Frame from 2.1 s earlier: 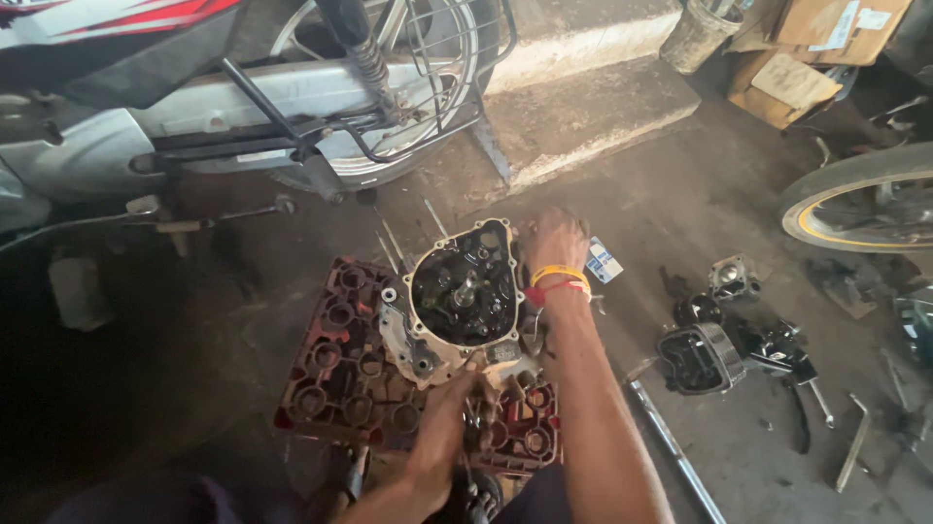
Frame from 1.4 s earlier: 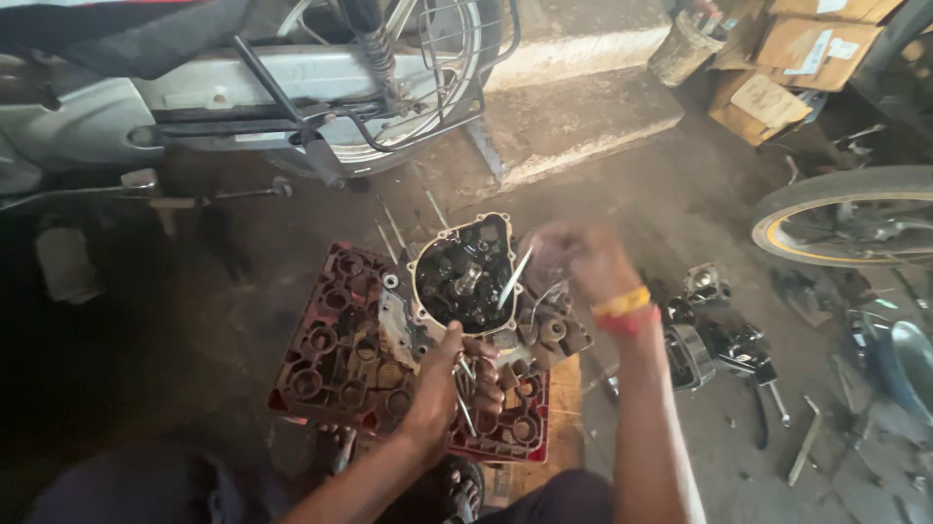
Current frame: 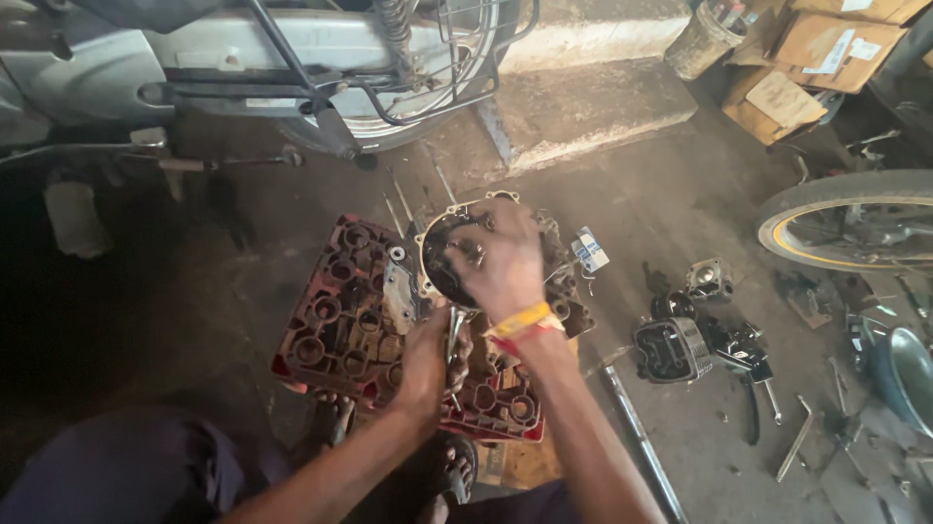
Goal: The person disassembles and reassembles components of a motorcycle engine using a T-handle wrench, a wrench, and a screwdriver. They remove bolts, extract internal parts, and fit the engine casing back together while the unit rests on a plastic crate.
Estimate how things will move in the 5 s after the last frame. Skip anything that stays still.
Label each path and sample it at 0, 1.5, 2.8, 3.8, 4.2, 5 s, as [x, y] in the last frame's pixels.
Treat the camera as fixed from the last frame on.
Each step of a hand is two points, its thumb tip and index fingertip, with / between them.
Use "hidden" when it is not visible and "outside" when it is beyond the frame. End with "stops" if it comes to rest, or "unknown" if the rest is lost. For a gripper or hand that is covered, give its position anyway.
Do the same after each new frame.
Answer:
left hand: [438, 304]/[461, 328] [440, 306]/[461, 318] [429, 298]/[455, 326] [444, 302]/[471, 331] [458, 306]/[471, 342] [460, 308]/[478, 337]
right hand: [452, 257]/[457, 239] [434, 262]/[439, 249] [460, 308]/[459, 275] [500, 272]/[500, 259] [527, 263]/[523, 248] [507, 288]/[520, 268]

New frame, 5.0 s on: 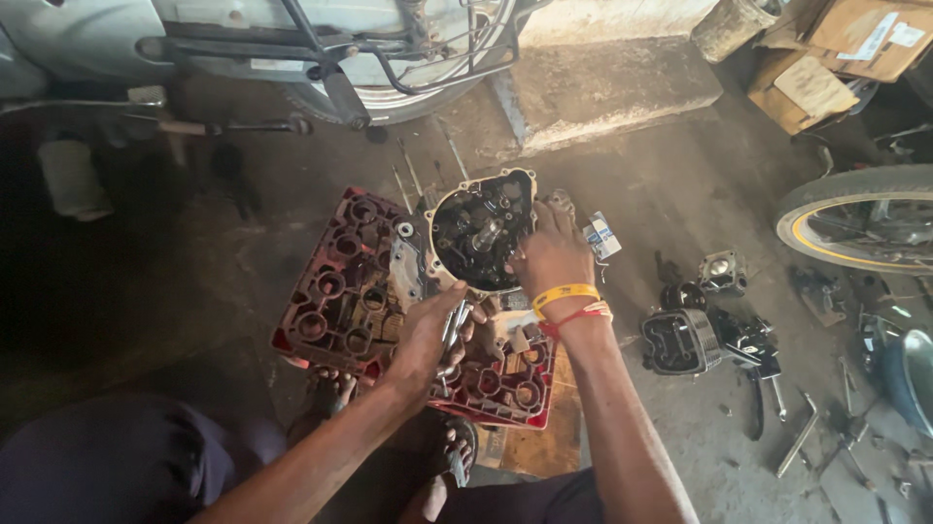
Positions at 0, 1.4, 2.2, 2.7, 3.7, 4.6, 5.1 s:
bunch of long steel bolts: [453, 329] [438, 327] [448, 398] hidden hidden hidden hidden
left hand: [459, 289]/[476, 322] [444, 286]/[462, 313] [437, 347]/[451, 381] [429, 380]/[438, 406] [449, 375]/[447, 393] [546, 450]/[533, 437] [538, 417]/[531, 399]
right hand: [508, 271]/[524, 251] [551, 251]/[562, 233] [567, 294]/[561, 278] [617, 364]/[612, 353] [614, 333]/[608, 326] [783, 286]/[788, 284] [776, 310]/[786, 307]

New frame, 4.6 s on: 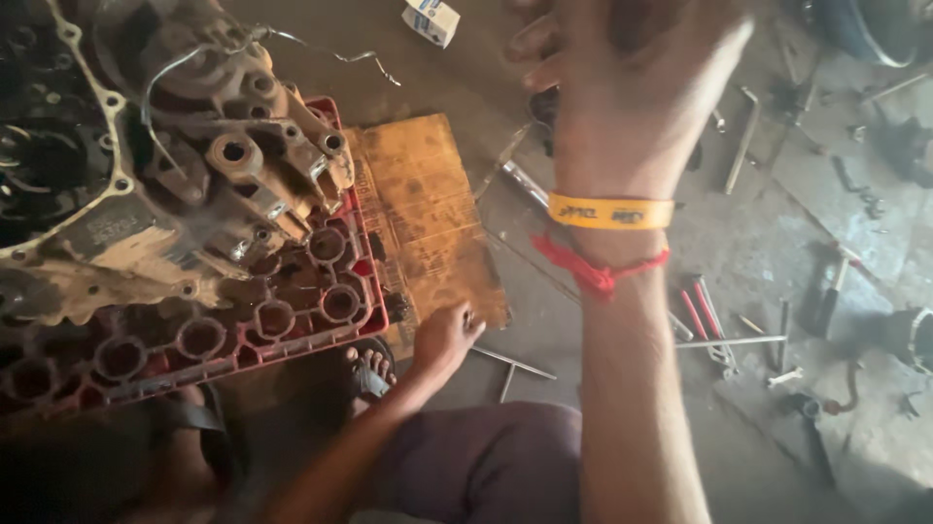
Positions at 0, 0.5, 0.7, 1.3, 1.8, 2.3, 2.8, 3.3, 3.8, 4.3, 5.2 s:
motorcycle engine crankcase: [109, 160] [109, 160] [109, 160] [109, 160] [109, 160] [199, 152] [220, 173] [211, 168] [242, 172] [271, 196] [253, 185]
left hand: [478, 327]/[462, 319] [469, 289]/[455, 274] [471, 291]/[456, 272] [453, 361]/[443, 325] outside outside outside/[29, 120] outside/[38, 124] outside/[6, 86] outside outside
right hand: outside [579, 33]/[594, 15] [536, 20]/[537, 9] [571, 12]/outside [419, 154]/[411, 133] [403, 68]/[407, 96] [356, 70]/[368, 102] [347, 89]/[337, 126] [380, 82]/[351, 110] [451, 196]/[428, 183] [427, 372]/[416, 354]

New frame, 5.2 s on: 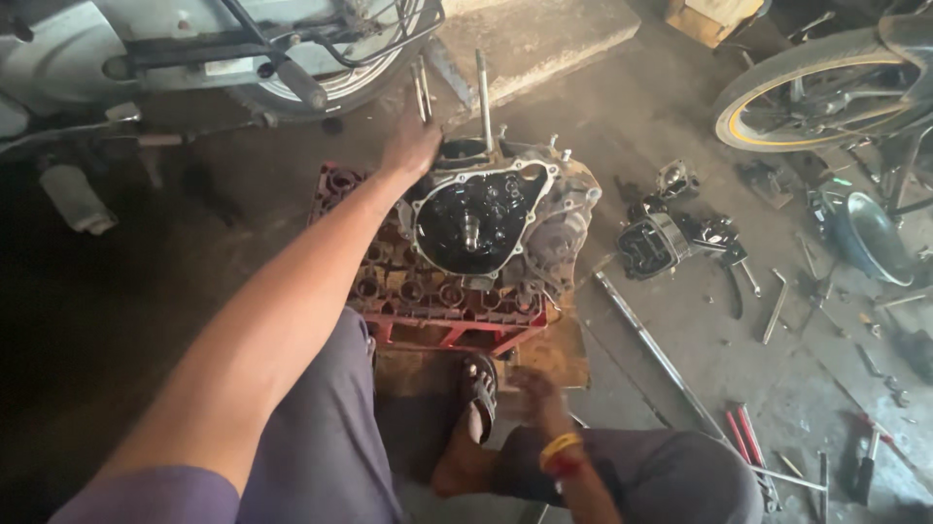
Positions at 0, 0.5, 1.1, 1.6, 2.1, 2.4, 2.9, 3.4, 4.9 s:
left hand: [431, 116]/[425, 88] [434, 111]/[425, 82] [449, 116]/[427, 84] [443, 124]/[429, 94] [419, 128]/[433, 97] [453, 128]/[476, 69] [439, 90]/[429, 90] [416, 75]/[407, 75] [543, 124]/[519, 136]
right hand: [529, 376]/[518, 366] [478, 381]/[479, 369] [482, 352]/[480, 338] [507, 235]/[515, 203] [605, 203]/[604, 188] [611, 215]/[599, 199] [600, 221]/[582, 203] [592, 196]/[561, 196] [448, 278]/[457, 261]

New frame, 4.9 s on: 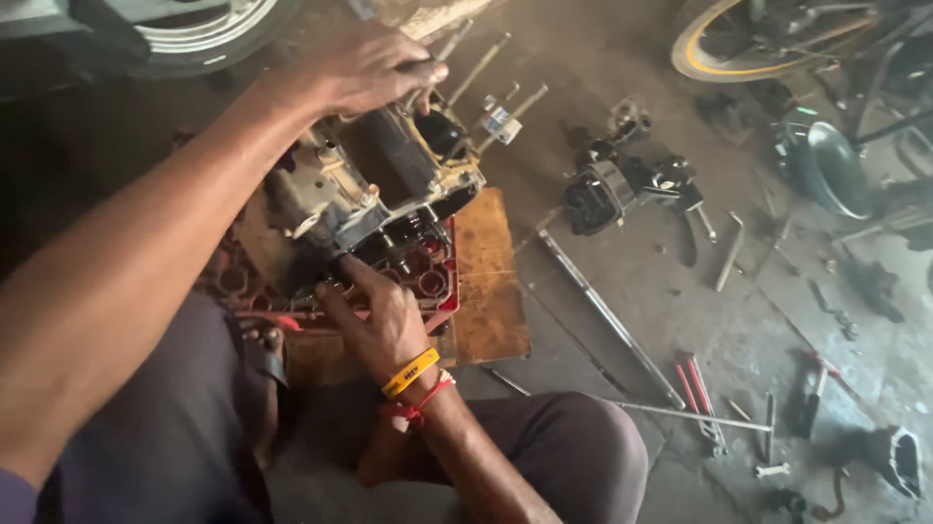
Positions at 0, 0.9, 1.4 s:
motorcycle engine crankcase: [364, 192] [357, 234] [331, 271]
left hand: [435, 80]/[417, 97] [358, 91]/[360, 107] [374, 150]/[386, 116]
right hand: [318, 293]/[337, 266] [484, 163]/[483, 131] [424, 220]/[420, 202]

